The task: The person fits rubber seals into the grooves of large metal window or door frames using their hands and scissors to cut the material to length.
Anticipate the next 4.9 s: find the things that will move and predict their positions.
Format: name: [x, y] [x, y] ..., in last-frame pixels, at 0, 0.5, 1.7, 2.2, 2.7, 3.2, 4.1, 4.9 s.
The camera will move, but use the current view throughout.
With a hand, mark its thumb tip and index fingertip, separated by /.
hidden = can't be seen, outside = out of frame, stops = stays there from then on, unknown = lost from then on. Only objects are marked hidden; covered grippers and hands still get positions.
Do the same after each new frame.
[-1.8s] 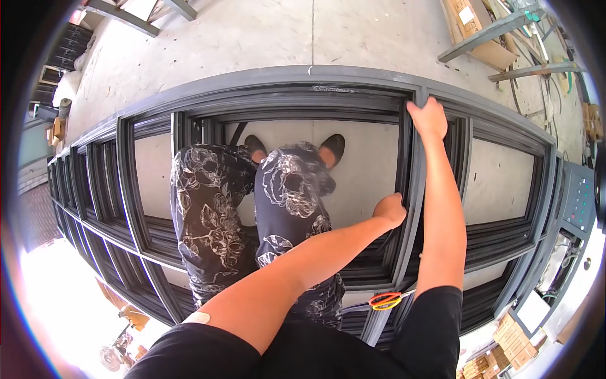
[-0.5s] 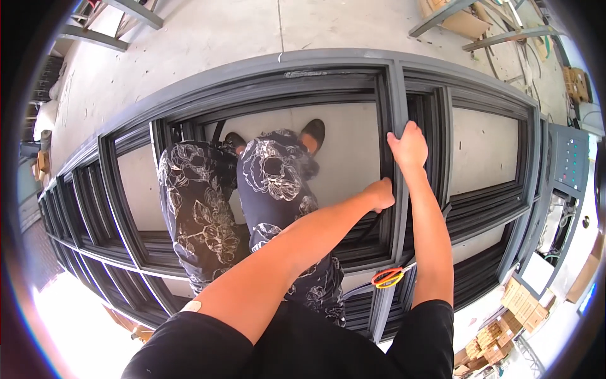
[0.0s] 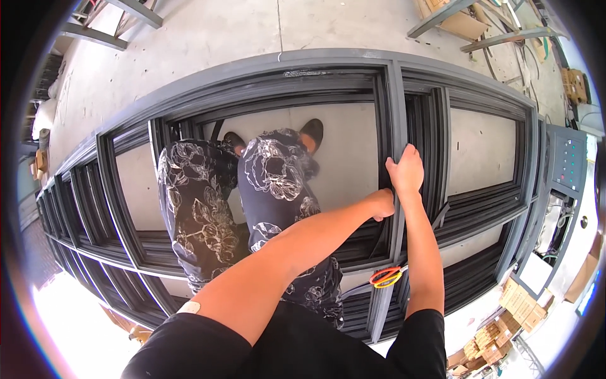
black rubber seal strip: [385, 171] [387, 169] [382, 175] [385, 177] [386, 174] [386, 175] [383, 184] [385, 183]
left hand: [385, 208]/[384, 205] [386, 209]/[386, 202] [379, 194]/[377, 197] [382, 132]/[392, 128] [375, 141]/[382, 135] [363, 140]/[370, 136] [377, 232]/[374, 236] [375, 234]/[382, 235]
right hand: [390, 161]/[406, 153] [391, 145]/[408, 139] [387, 196]/[405, 189] [389, 187]/[406, 181] [390, 173]/[406, 175] [388, 174]/[406, 167] [391, 226]/[402, 212] [385, 221]/[404, 213]

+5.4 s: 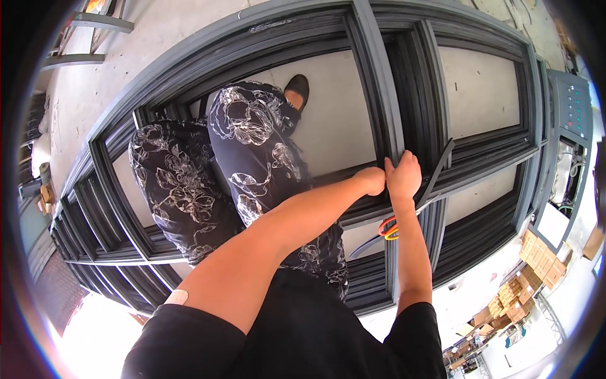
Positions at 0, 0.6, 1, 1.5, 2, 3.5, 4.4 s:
scissors with orange and yellow handles: [392, 226] [392, 226] [392, 226] [392, 226] [406, 217] [284, 247] [205, 295]
black rubber seal strip: [377, 121] [372, 120] [345, 93] stops
black rubber seal strip: [435, 176] [435, 176] [435, 176] [435, 176] [435, 176] [141, 94] [249, 162]
left hand: [376, 186]/[378, 187] [367, 214]/[370, 212] [217, 177]/[227, 164] [214, 172]/[221, 163] [233, 166]/[241, 161] [55, 220]/[59, 185] [181, 241]/[189, 222]
right hand: [389, 159]/[405, 156] [388, 143]/[403, 143] [393, 165]/[407, 161] [410, 195]/[425, 189] [406, 209]/[414, 210] [325, 175]/[319, 140] [278, 267]/[278, 226]

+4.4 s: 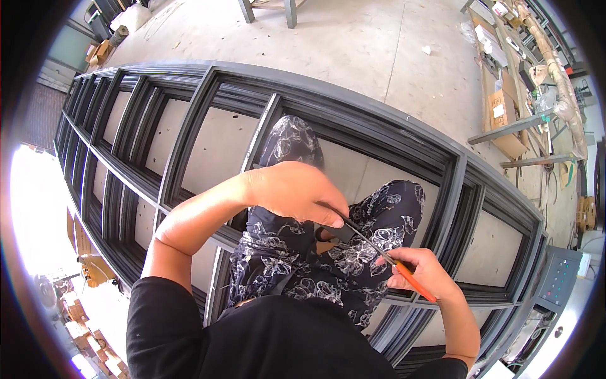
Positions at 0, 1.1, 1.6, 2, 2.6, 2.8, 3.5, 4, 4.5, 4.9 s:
scissors with orange and yellow handles: [396, 265] [317, 155] [348, 198] [391, 218] [404, 255] [404, 253] [399, 239] [371, 231] [367, 233] [387, 224]
black rubber seal strip: [331, 210] [162, 84] [325, 197] [341, 216] [339, 231] [341, 234] [342, 196] [333, 185] stops
right hand: [381, 285]/[381, 261] [293, 163]/[305, 139] [328, 207]/[332, 188] [383, 235]/[374, 212] [399, 289]/[403, 248] [400, 286]/[401, 248] [384, 267]/[395, 238] [353, 255]/[369, 224] [346, 248]/[365, 224] [366, 228]/[378, 222]

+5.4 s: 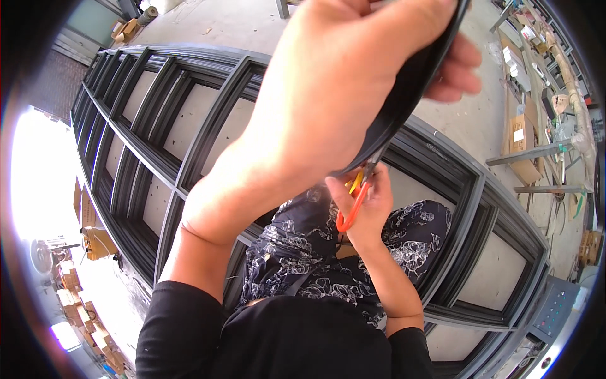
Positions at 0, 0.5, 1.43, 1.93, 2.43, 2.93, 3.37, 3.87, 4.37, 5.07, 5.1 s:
scissors with orange and yellow handles: [362, 182] [474, 131] [365, 268] [364, 267] [365, 262] [364, 269] [387, 266] [387, 263] [386, 274] [418, 316] [418, 315]
black rubber seal strip: [407, 95] [423, 143] [318, 142] [316, 143] [318, 144] [323, 149] [348, 154] [361, 165] [360, 170] [375, 136] [371, 137]
left hand: outside/[451, 13] [359, 220]/[362, 215] [334, 149]/[341, 154] [330, 149]/[336, 157] [333, 150]/[340, 156] [336, 160]/[341, 167] [355, 176]/[356, 187] [366, 187]/[363, 200] [364, 193]/[361, 207] [362, 156]/[363, 168] [359, 157]/[360, 169]
right hand: [326, 185]/[353, 159] [457, 111]/[461, 117] [347, 278]/[352, 265] [346, 276]/[352, 267] [345, 270]/[351, 263] [345, 277]/[353, 272] [371, 287]/[376, 268] [373, 286]/[381, 266] [373, 297]/[386, 276] [412, 314]/[422, 317] [412, 313]/[422, 315]

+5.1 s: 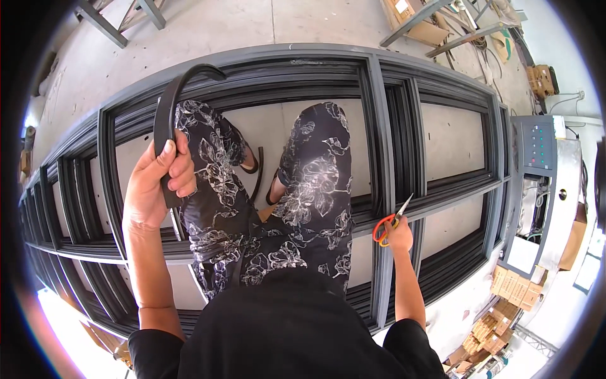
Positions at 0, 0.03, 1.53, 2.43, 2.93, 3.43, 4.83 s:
black rubber seal strip: [167, 114] [164, 117] [123, 180] [134, 182] [129, 160] [133, 163] [123, 152]
left hand: [166, 140]/[178, 147] [165, 143]/[176, 150] [104, 141]/[97, 144] [115, 128]/[106, 133] [116, 129]/[107, 134] [117, 125]/[109, 132] [116, 120]/[108, 127]
right hand: [386, 223]/[399, 220] [384, 223]/[398, 219] [123, 145]/[120, 160] [119, 150]/[120, 160] [124, 122]/[121, 116] [132, 121]/[121, 117] [127, 199]/[137, 200]

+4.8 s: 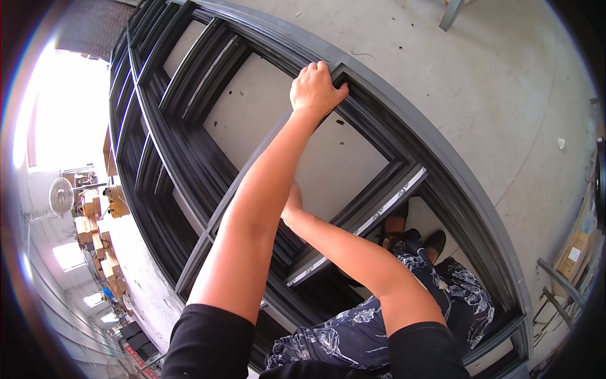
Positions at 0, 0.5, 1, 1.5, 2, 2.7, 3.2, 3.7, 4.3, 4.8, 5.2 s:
black rubber seal strip: [313, 128] [323, 109] [311, 130] [260, 186] [285, 160] [268, 173] [273, 175] [279, 167] [288, 162] [270, 175] [277, 162]
left hand: [342, 85]/[322, 75] [327, 98]/[307, 90] [315, 116]/[296, 109] [300, 129]/[282, 121] [284, 153]/[266, 142] [255, 187]/[237, 174] [250, 196]/[233, 186] [264, 179]/[245, 172] [300, 133]/[278, 129] [308, 123]/[288, 115] [245, 197]/[229, 188]
right hand: [267, 176]/[275, 180] [258, 200]/[261, 205] [248, 208]/[249, 210] [249, 215]/[250, 217] [244, 222]/[251, 223] [278, 226]/[285, 212] [463, 230]/[460, 223] [426, 249]/[427, 239] [416, 269]/[423, 252] [414, 269]/[422, 251] [430, 272]/[437, 257]

